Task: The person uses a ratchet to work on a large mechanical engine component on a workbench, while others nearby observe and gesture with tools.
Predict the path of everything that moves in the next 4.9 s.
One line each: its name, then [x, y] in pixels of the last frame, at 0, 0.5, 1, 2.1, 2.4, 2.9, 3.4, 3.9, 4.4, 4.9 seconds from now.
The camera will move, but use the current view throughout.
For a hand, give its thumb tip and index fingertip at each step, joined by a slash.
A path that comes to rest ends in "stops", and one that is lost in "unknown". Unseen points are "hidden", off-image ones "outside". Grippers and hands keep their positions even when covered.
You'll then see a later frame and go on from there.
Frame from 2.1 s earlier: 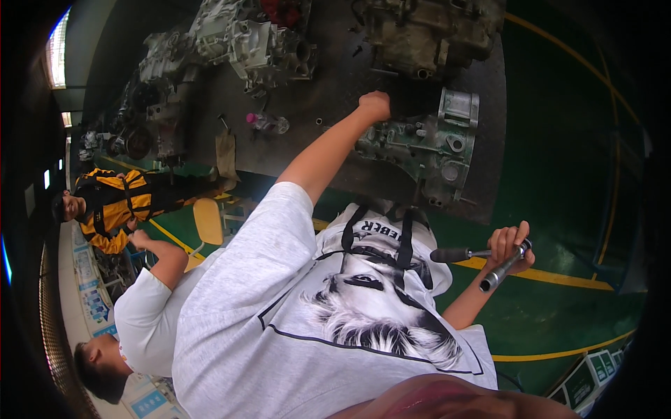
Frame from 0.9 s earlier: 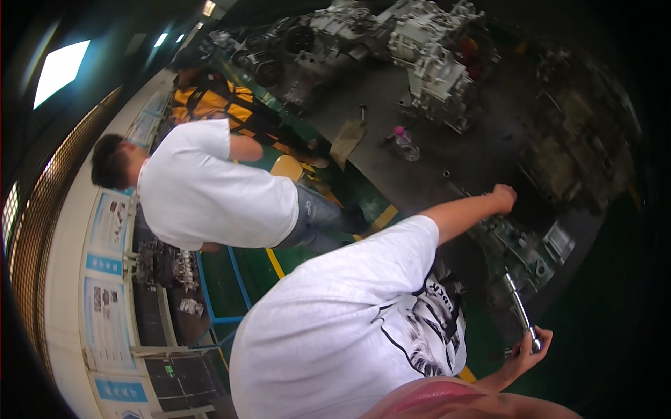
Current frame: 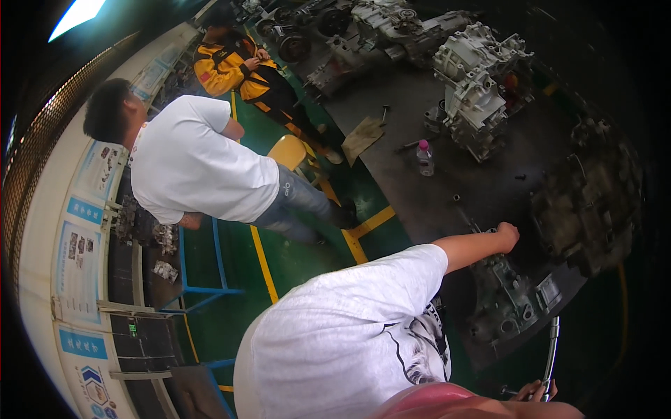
chrome ratchet with socket extension and dark grip: [547, 383] [540, 388] [536, 394] [534, 390] [534, 390] [531, 385] [528, 383] [515, 374] [525, 348] [552, 313]
left hand: [505, 246]/[507, 241] [505, 246]/[507, 240] [507, 248]/[510, 244] [505, 245]/[509, 244] [505, 246]/[509, 243] [504, 247]/[509, 243] [505, 244]/[507, 238] [504, 244]/[507, 241] [506, 253]/[509, 253] [512, 266]/[517, 266]
right hand: [546, 386]/[550, 381] [542, 388]/[533, 387] [534, 391]/[534, 390] [534, 388]/[541, 385] [532, 386]/[539, 382] [530, 383]/[539, 379] [526, 378]/[534, 373] [511, 370]/[520, 364] [519, 345]/[528, 340] [547, 308]/[557, 304]

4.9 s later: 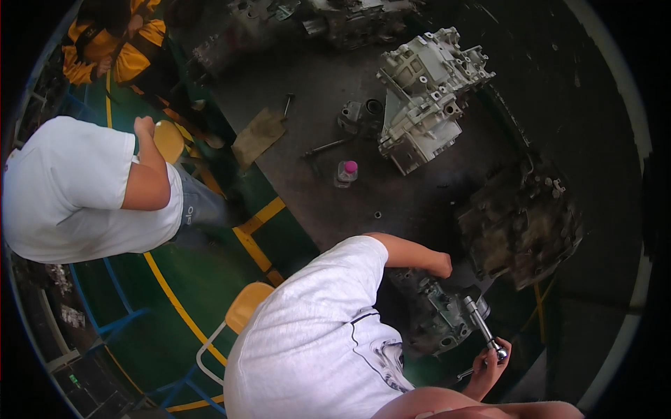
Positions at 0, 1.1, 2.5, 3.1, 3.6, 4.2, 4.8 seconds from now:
chrome ratchet with socket extension and dark grip: [496, 349] [496, 324] [478, 340] [486, 330] [489, 323] stops
right hand: [493, 348]/[498, 339] [491, 337]/[500, 315] [471, 340]/[482, 329] [479, 328]/[488, 318] [482, 321]/[491, 311] stops

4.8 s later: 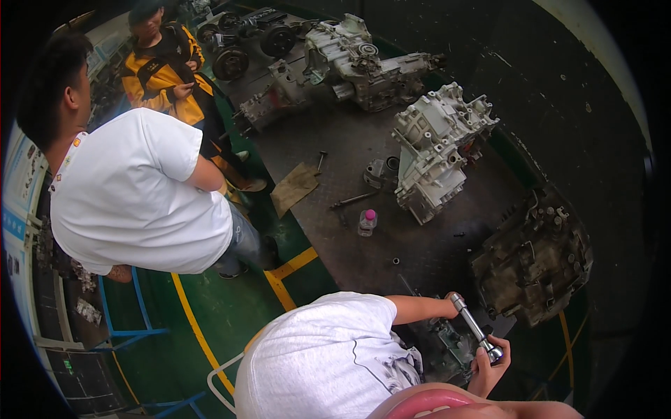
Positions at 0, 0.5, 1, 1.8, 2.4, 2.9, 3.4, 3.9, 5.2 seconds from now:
chrome ratchet with socket extension and dark grip: [490, 349] [488, 349] [489, 351] [486, 358] [479, 364] [473, 360] [466, 346] [452, 337] [442, 316]
left hand: [451, 311]/[451, 310] [455, 309]/[452, 310] [451, 308]/[450, 308] [449, 309]/[451, 305] [445, 308]/[450, 304] [448, 305]/[448, 305] [400, 316]/[393, 317] [441, 377]/[435, 363] [434, 347]/[428, 345]
right hand: [482, 348]/[492, 338] [481, 348]/[491, 340] [481, 350]/[491, 341] [478, 356]/[487, 349] [471, 356]/[479, 350] [466, 353]/[474, 345] [467, 329]/[472, 323] [460, 308]/[462, 307] [447, 287]/[457, 282]

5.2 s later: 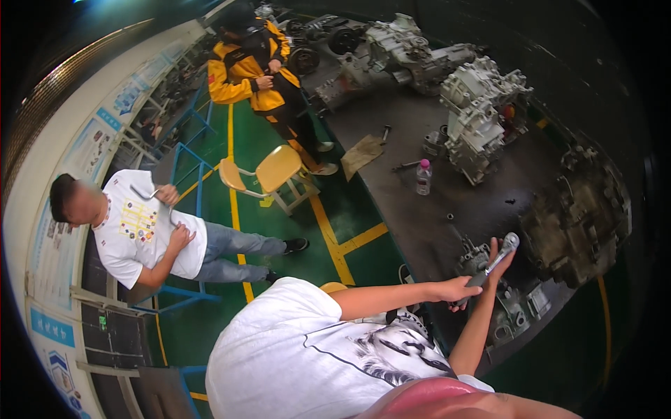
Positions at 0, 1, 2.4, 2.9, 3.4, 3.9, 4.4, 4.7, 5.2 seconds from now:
chrome ratchet with socket extension and dark grip: [491, 265] [497, 259] [494, 263] [493, 256] [489, 270] [466, 300] [468, 300] [463, 299] [463, 297]
left hand: [480, 290]/[475, 292] [479, 282]/[471, 285] [477, 286]/[470, 286] [478, 281]/[471, 281] [463, 297]/[454, 291] [437, 326]/[433, 317] stops
right hand: [496, 240]/[506, 238] [512, 233]/[515, 240] [506, 234]/[512, 241] [500, 231]/[509, 237] [514, 239]/[511, 253] [486, 264]/[483, 276] [487, 265]/[484, 275] [480, 263]/[479, 274] [468, 262]/[479, 269]

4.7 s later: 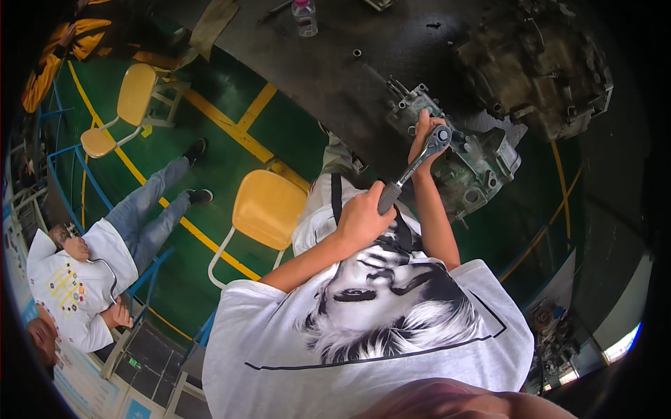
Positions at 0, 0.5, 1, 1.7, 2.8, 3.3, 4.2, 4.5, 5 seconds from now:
chrome ratchet with socket extension and dark grip: [415, 166] [414, 163] [406, 157] [410, 158] [405, 156] [396, 152] [410, 151] [412, 147] [425, 138]
left hand: [392, 207]/[382, 198] [390, 205]/[380, 194] [388, 203]/[377, 192] [392, 202]/[383, 190] [391, 197]/[381, 188] [385, 194]/[376, 186] [390, 198]/[384, 186] [384, 187]/[378, 178] [407, 186]/[396, 174]
right hand: [424, 112]/[425, 126] [407, 114]/[424, 121] [402, 111]/[418, 119] [419, 103]/[427, 111] [401, 107]/[410, 112] [397, 115]/[410, 108] [418, 107]/[420, 114] [427, 131]/[433, 122] [454, 106]/[442, 114]

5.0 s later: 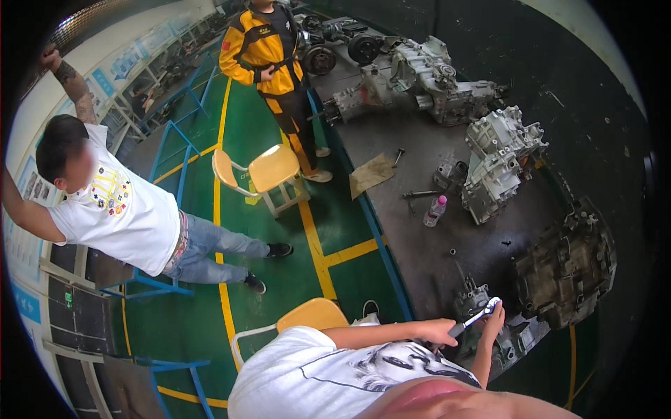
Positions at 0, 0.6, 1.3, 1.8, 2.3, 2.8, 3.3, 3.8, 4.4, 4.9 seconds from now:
chrome ratchet with socket extension and dark grip: [476, 317] [493, 329] [497, 329] [496, 316] [487, 318] [488, 320] [488, 322] [480, 322] [477, 338] [464, 337]
left hand: [456, 343]/[450, 335] [376, 217]/[381, 213] [316, 311]/[317, 313] [330, 287]/[332, 290] [448, 292]/[449, 286] [466, 316]/[467, 306] [467, 317]/[469, 311] stops
right hand: [501, 300]/[491, 305] [508, 297]/[499, 302] [504, 303]/[498, 313] [484, 314]/[492, 315] [480, 316]/[490, 319] [485, 323]/[502, 323] [489, 325]/[498, 327] [481, 324]/[491, 327] [471, 340]/[486, 338] [456, 335]/[465, 333]

